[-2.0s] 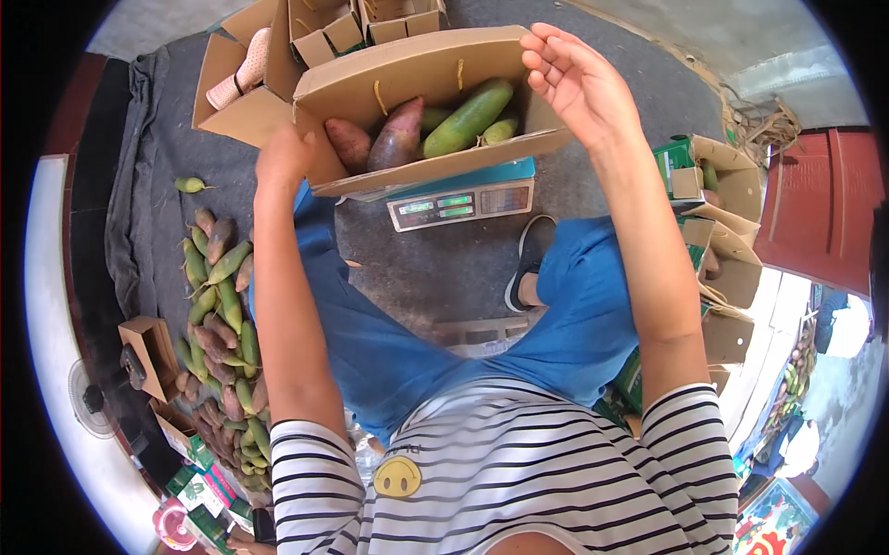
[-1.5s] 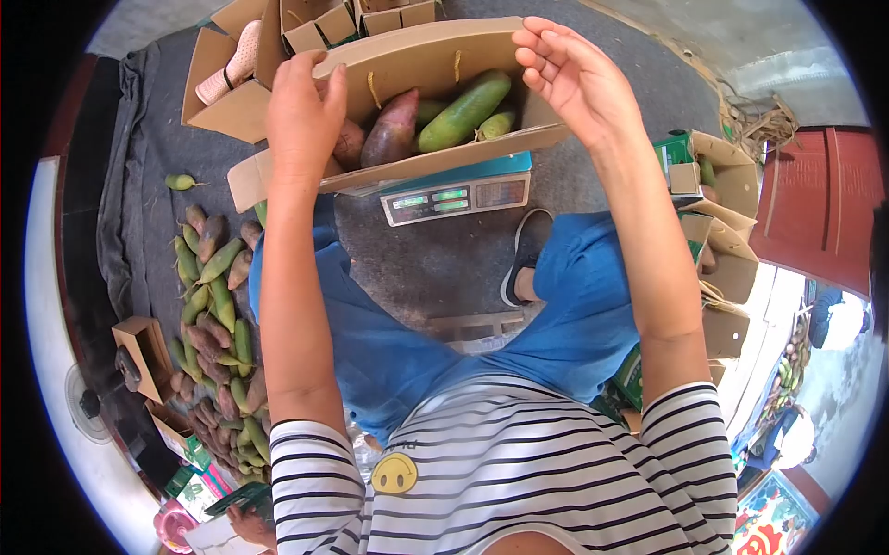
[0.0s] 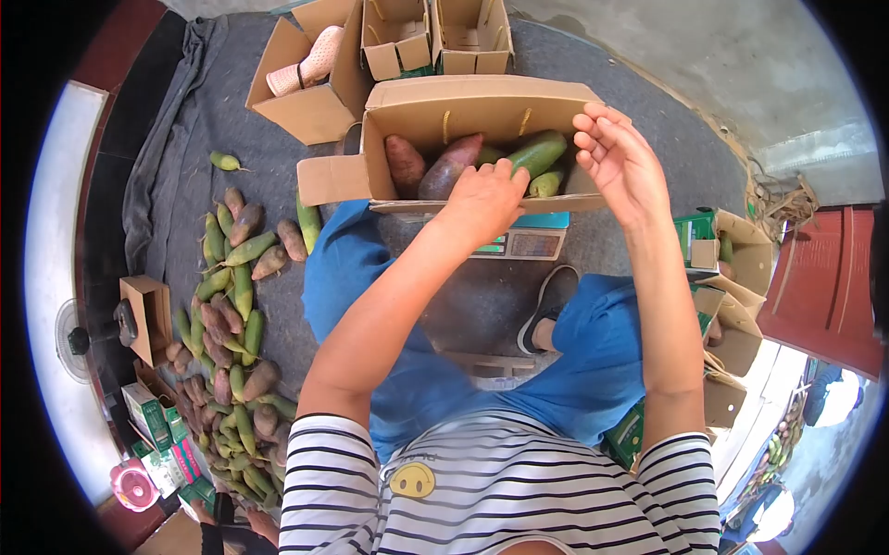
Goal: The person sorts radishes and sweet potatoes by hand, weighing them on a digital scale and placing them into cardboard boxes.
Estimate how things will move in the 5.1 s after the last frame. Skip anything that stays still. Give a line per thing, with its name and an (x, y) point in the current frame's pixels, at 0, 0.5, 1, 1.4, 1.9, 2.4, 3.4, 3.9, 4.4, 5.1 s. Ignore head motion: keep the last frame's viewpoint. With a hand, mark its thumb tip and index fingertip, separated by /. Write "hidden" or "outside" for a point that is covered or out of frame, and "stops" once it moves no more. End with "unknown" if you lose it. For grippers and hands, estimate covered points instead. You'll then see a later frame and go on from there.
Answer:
open cardboard produce box with green printed side: (479, 147) (480, 146) (481, 146) (489, 148) (501, 147) (502, 149) (486, 154) stops
left hand: (516, 211)/(516, 180) (508, 208)/(509, 200) (513, 210)/(508, 202) (514, 215)/(509, 200) (519, 215)/(516, 202) (519, 216)/(517, 202) (514, 214)/(510, 202) stops
right hand: (606, 122)/(589, 110) (606, 122)/(590, 110) (603, 122)/(586, 110) (600, 120)/(584, 112) (607, 118)/(586, 111) (607, 115)/(588, 114) (631, 109)/(598, 113) unknown

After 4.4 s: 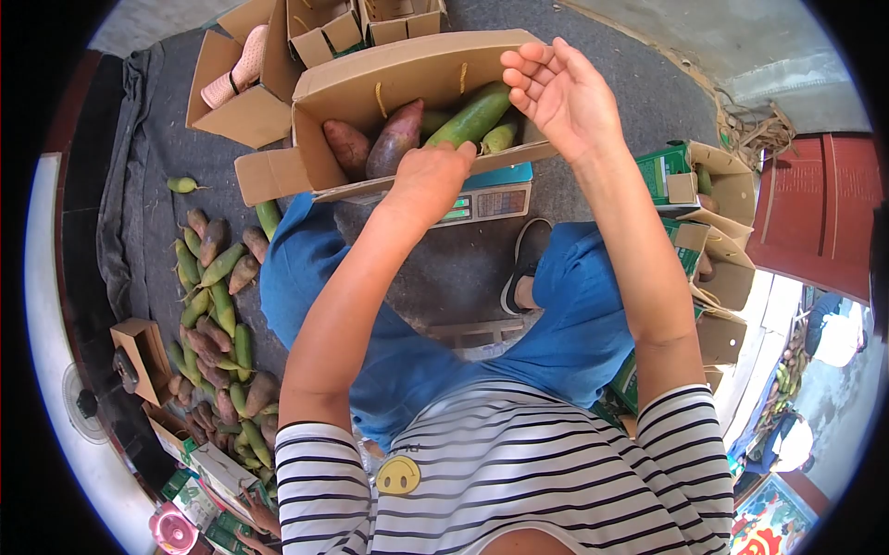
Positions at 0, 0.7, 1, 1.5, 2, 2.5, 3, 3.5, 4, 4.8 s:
left hand: (462, 175)/(456, 163) (462, 175)/(456, 163) (464, 166)/(456, 145) (313, 62)/(410, 55) (493, 162)/(450, 101) (500, 237)/(504, 170) (392, 104)/(512, 137) (376, 100)/(490, 120) (535, 239)/(523, 157) (474, 179)/(509, 153)
right hand: (561, 41)/(523, 52) (558, 42)/(520, 53) (552, 43)/(518, 49) (537, 44)/(501, 42) (552, 43)/(516, 40) (552, 45)/(512, 42) (564, 40)/(524, 41) (565, 41)/(525, 42) (594, 37)/(553, 30) (625, 41)/(589, 30)

